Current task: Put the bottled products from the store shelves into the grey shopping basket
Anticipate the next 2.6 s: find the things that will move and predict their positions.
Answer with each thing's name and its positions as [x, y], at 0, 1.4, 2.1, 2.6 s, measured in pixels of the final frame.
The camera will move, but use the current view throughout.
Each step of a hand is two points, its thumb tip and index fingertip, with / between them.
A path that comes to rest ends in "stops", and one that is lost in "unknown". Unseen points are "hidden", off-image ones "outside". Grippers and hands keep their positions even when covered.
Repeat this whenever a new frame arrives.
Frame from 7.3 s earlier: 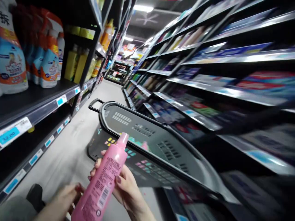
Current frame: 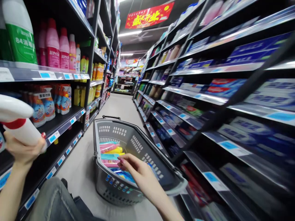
white spray bottle with red collar: [23, 128] [90, 180] [86, 171] [83, 180]
left hand: [44, 134]/[23, 127] [89, 175]/[88, 157] [92, 173]/[87, 153] [74, 162]/[92, 150]
right hand: [119, 158]/[117, 161] [91, 211]/[90, 182] [89, 203]/[95, 189] [91, 214]/[85, 187]

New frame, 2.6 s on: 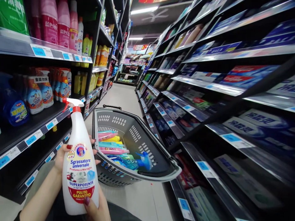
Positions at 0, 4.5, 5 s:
white spray bottle with red collar: [80, 165] [109, 132] [109, 132]
left hand: [70, 148]/[90, 136] outside outside

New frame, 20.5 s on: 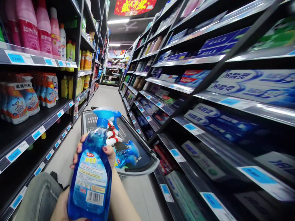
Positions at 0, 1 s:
left hand: [84, 203]/[87, 179] [74, 190]/[84, 173]
right hand: [101, 143]/[88, 139] [96, 150]/[101, 142]

